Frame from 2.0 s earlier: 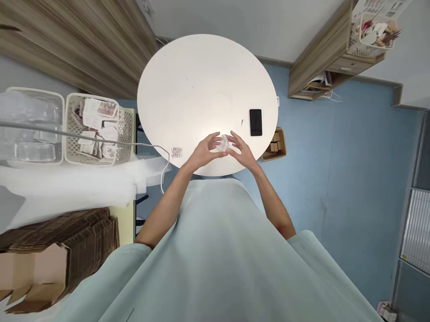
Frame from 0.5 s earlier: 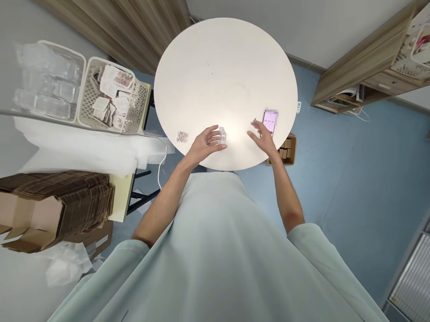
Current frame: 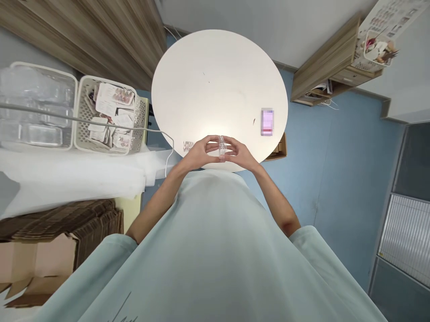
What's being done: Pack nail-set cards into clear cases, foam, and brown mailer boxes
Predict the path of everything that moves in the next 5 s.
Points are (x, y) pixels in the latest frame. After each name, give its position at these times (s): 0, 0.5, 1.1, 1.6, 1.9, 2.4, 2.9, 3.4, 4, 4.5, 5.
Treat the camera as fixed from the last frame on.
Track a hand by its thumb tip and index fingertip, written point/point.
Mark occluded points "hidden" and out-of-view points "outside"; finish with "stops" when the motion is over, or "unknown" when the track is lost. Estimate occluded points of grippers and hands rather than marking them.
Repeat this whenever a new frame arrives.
clear hinged plastic case: (222, 148) (194, 146) (201, 149) (212, 155) (217, 156) (215, 141) (196, 140) (171, 130) (151, 136) (174, 136) (216, 138)
card of press-on nails: (188, 145) (188, 145) (188, 145) (188, 145) (188, 145) (188, 145) (188, 145) (188, 145) (192, 146) (207, 146) (236, 132)
left hand: (226, 162)/(224, 139) (193, 147)/(203, 139) (203, 162)/(207, 141) (215, 164)/(216, 148) (219, 163)/(219, 147) (211, 143)/(212, 143) (190, 136)/(191, 137) (164, 126)/(165, 122) (144, 134)/(147, 129) (169, 135)/(172, 131) (213, 137)/(213, 134)
right hand: (218, 158)/(216, 136) (189, 160)/(191, 134) (194, 164)/(201, 148) (208, 169)/(211, 155) (214, 167)/(214, 155) (219, 149)/(216, 143) (208, 149)/(212, 152) (194, 147)/(199, 143) (193, 152)/(196, 143) (210, 143)/(213, 143) (241, 131)/(245, 129)

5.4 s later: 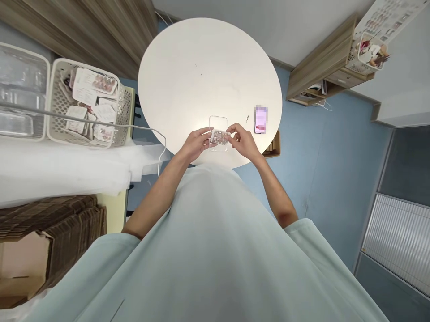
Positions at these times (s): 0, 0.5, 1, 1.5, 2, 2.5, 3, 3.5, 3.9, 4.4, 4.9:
clear hinged plastic case: (218, 133) (219, 135) (218, 138) (213, 144) (209, 143) (209, 144) (208, 143) (205, 140) (194, 139) (177, 137) (172, 142)
card of press-on nails: (220, 138) (219, 145) (217, 148) (212, 154) (209, 153) (209, 145) (207, 143) (205, 141) (194, 140) (177, 137) (172, 142)
left hand: (215, 133)/(216, 130) (216, 133)/(215, 129) (213, 138)/(215, 132) (206, 144)/(209, 137) (203, 143)/(206, 138) (203, 135)/(207, 134) (202, 134)/(205, 130) (201, 148)/(198, 140) (192, 148)/(189, 140) (178, 143)/(171, 142) (169, 147)/(169, 146)
right hand: (222, 136)/(226, 133) (222, 141)/(223, 140) (220, 144)/(220, 141) (221, 122)/(223, 133) (217, 120)/(220, 126) (214, 154)/(218, 151) (210, 150)/(217, 155) (208, 146)/(214, 152) (196, 144)/(206, 151) (181, 144)/(185, 148) (179, 148)/(179, 151)

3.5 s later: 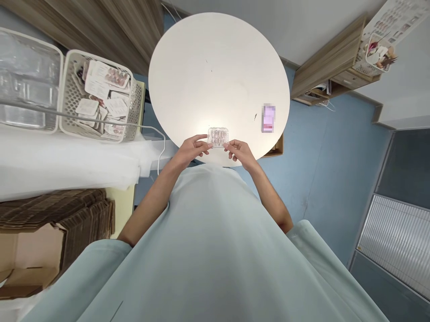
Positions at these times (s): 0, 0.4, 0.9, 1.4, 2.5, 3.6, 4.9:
clear hinged plastic case: (218, 137) (207, 135) (187, 133) (181, 138) stops
card of press-on nails: (218, 138) (207, 136) (187, 133) (181, 138) stops
left hand: (214, 144)/(209, 136) (205, 144)/(201, 136) (187, 139)/(180, 138) (178, 143)/(177, 142) (197, 150)/(195, 147) (43, 233)/(30, 222) (51, 235)/(43, 225)
right hand: (222, 143)/(226, 149) (210, 141)/(218, 148) (191, 140)/(195, 144) (187, 144)/(188, 147) (223, 144)/(221, 145) (73, 220)/(83, 209) (115, 173)/(111, 160)

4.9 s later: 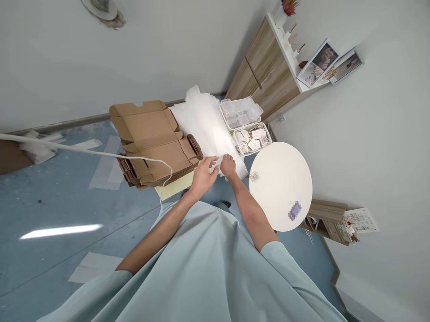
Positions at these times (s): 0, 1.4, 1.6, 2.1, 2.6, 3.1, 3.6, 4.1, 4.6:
white foam sheet: (212, 139) (269, 173) (278, 179) (281, 192) (280, 192) (284, 190) (276, 182) (279, 173) (280, 185)
left hand: (217, 166)/(220, 160) (271, 178)/(266, 165) (280, 187)/(279, 177) (281, 195)/(279, 183) (276, 194)/(272, 186) (286, 193)/(280, 192) (277, 175)/(273, 175) (280, 177)/(277, 178) unknown
right hand: (224, 161)/(225, 155) (276, 191)/(273, 189) (286, 197)/(283, 194) (287, 197)/(284, 199) (284, 195)/(281, 196) (284, 190)/(280, 190) (282, 188)/(279, 190) (279, 176)/(275, 177) (286, 190)/(283, 191)

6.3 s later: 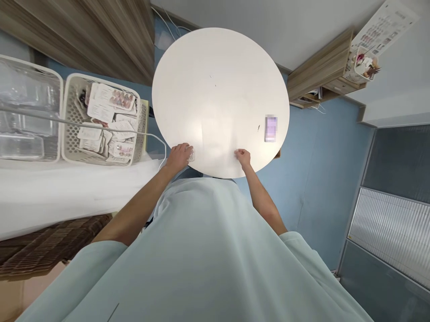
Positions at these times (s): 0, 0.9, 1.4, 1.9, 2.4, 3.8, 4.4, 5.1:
clear hinged plastic case: (188, 154) (215, 158) (211, 157) hidden hidden hidden hidden hidden
card of press-on nails: (189, 154) (216, 158) (212, 157) hidden hidden hidden hidden hidden
white foam sheet: (215, 140) (221, 139) (215, 136) (212, 132) (210, 134) (211, 131) (208, 128) (204, 127)
left hand: (187, 161)/(194, 150) (214, 164)/(218, 153) (212, 157)/(211, 150) (206, 157)/(206, 159) (205, 158)/(206, 160) (213, 166)/(218, 156) (209, 156)/(206, 150) (206, 148)/(202, 138)
right hand: (234, 151)/(236, 151) (235, 163)/(234, 164) (215, 164)/(214, 167) (207, 166)/(208, 167) (217, 158)/(220, 158) (227, 159)/(217, 151) (218, 150)/(217, 149) (218, 146)/(213, 140)

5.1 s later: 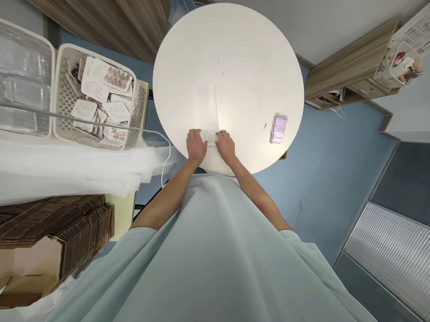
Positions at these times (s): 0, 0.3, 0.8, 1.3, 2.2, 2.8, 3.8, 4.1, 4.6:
white foam sheet: (206, 119) (209, 120) (212, 131) (212, 126) (213, 143) (212, 136) (205, 136) (186, 133) (181, 135)
left hand: (206, 141)/(203, 130) (206, 143)/(211, 134) (208, 157)/(207, 144) (206, 140)/(200, 133) (209, 164)/(211, 149) (205, 143)/(204, 146) (201, 143)/(199, 140) (182, 141)/(182, 138) (176, 149)/(180, 141)
right hand: (218, 141)/(215, 134) (218, 147)/(212, 137) (217, 156)/(215, 147) (219, 136)/(219, 139) (217, 159)/(213, 150) (218, 140)/(218, 139) (211, 143)/(213, 141) (193, 141)/(196, 139) (194, 147)/(195, 141)

